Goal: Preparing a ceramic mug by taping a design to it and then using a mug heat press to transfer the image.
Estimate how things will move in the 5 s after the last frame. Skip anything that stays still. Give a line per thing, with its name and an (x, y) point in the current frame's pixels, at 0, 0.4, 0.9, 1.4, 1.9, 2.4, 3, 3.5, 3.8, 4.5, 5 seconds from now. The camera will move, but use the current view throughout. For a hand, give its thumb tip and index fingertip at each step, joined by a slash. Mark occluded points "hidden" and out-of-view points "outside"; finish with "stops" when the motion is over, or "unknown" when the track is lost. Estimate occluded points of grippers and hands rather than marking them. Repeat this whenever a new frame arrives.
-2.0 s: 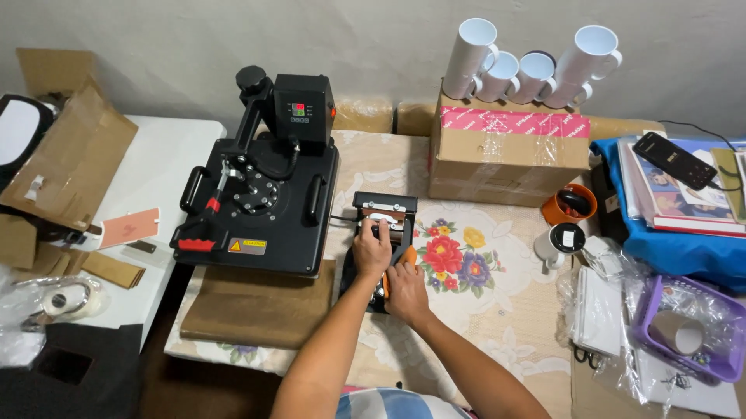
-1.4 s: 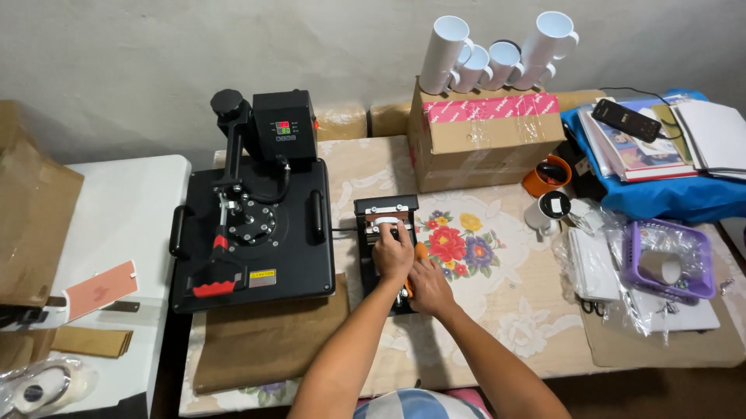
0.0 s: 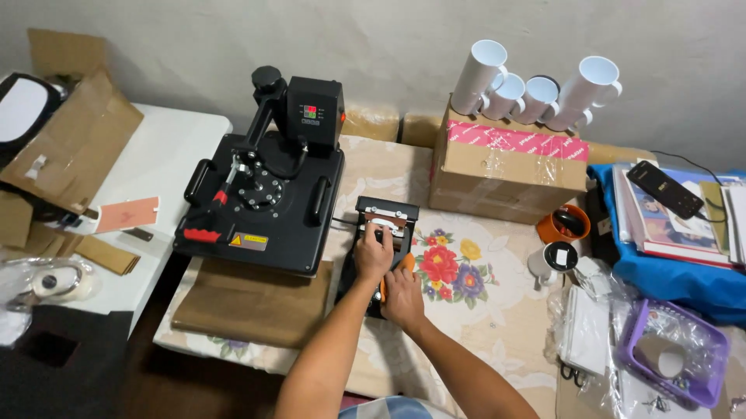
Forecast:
right hand: (386, 303)/(387, 285) (387, 300)/(386, 283) (386, 305)/(386, 285) (390, 299)/(387, 282) (389, 297)/(384, 274) (387, 304)/(389, 286) (391, 295)/(390, 284) (390, 296)/(388, 282) (389, 297)/(384, 278) (388, 298)/(381, 269) (388, 295)/(383, 276)

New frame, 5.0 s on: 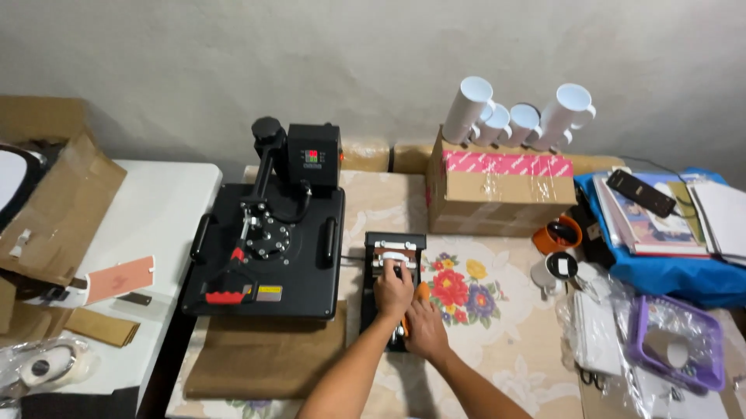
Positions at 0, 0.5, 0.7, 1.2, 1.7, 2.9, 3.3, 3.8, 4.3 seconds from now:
mug press lever with black grip: (396, 272) (397, 272) (397, 272) (396, 272) (396, 273) (396, 273) (395, 271) (394, 292) (391, 371)
left hand: (403, 263)/(398, 266) (402, 261)/(397, 267) (401, 262)/(397, 268) (401, 263)/(398, 267) (401, 262)/(398, 267) (401, 262)/(397, 267) (405, 259)/(399, 270) (409, 271)/(408, 295) (420, 407)/(403, 415)
right hand: (408, 330)/(401, 311) (408, 333)/(404, 313) (408, 332)/(405, 314) (407, 334)/(404, 315) (408, 333)/(404, 315) (407, 333)/(405, 317) (406, 334)/(402, 312) (401, 334)/(401, 309) (406, 330)/(413, 297)

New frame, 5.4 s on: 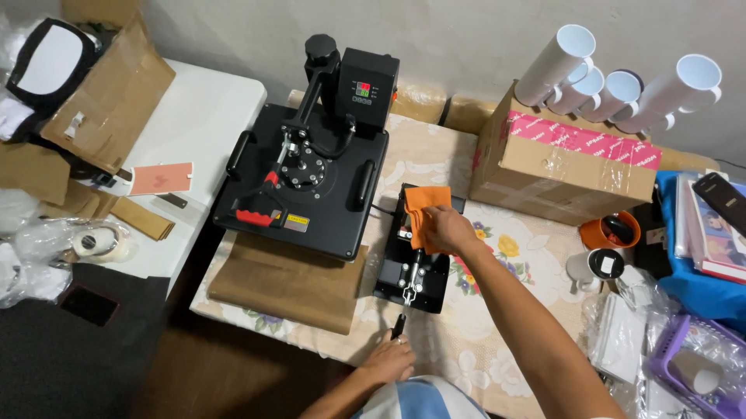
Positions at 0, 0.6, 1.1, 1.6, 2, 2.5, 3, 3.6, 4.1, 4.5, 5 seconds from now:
white ceramic mug: hidden hidden (510, 271) (528, 307) (557, 317) (496, 302) (281, 337) (72, 378) outside outside outside
orange cloth: (427, 213) (443, 214) (521, 293) (542, 316) (567, 327) (516, 307) (314, 324) (114, 357) outside outside outside
small brown heat-resistant sheet: hidden (414, 215) (508, 256) (534, 262) stops
left hand: (411, 369)/(407, 366) (409, 372)/(404, 370) (417, 368)/(409, 367) (449, 358)/(440, 362) (485, 372)/(475, 374) (422, 389)/(415, 397) outside outside outside unknown
right hand: (425, 227)/(424, 209) (444, 229)/(449, 223) (518, 296)/(527, 293) (549, 322)/(550, 309) (574, 337)/(577, 319) (517, 322)/(518, 303) (313, 342)/(311, 326) (113, 370)/(105, 355) outside outside outside

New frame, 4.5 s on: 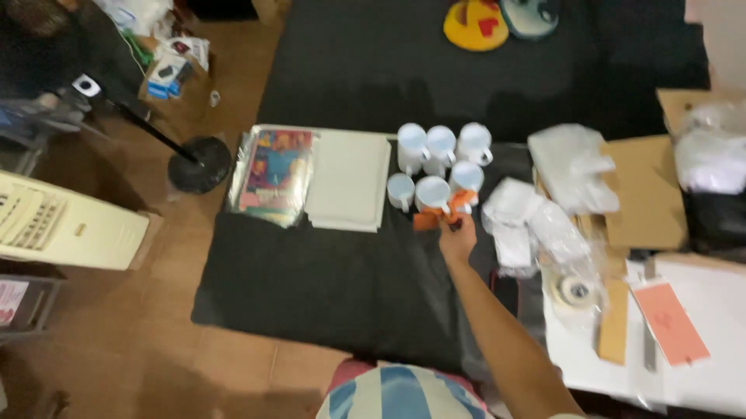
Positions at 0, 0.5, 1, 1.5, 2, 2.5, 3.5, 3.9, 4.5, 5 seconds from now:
white ceramic mug: (432, 196) (427, 175) (430, 172) (430, 172) (430, 172) hidden hidden hidden hidden hidden
orange cloth: (444, 214) (437, 198) (432, 209) (462, 293) outside outside outside outside outside outside
right hand: (437, 213)/(449, 212) (426, 196)/(433, 199) (431, 207)/(438, 207) (472, 295)/(470, 280) outside outside outside outside outside unknown

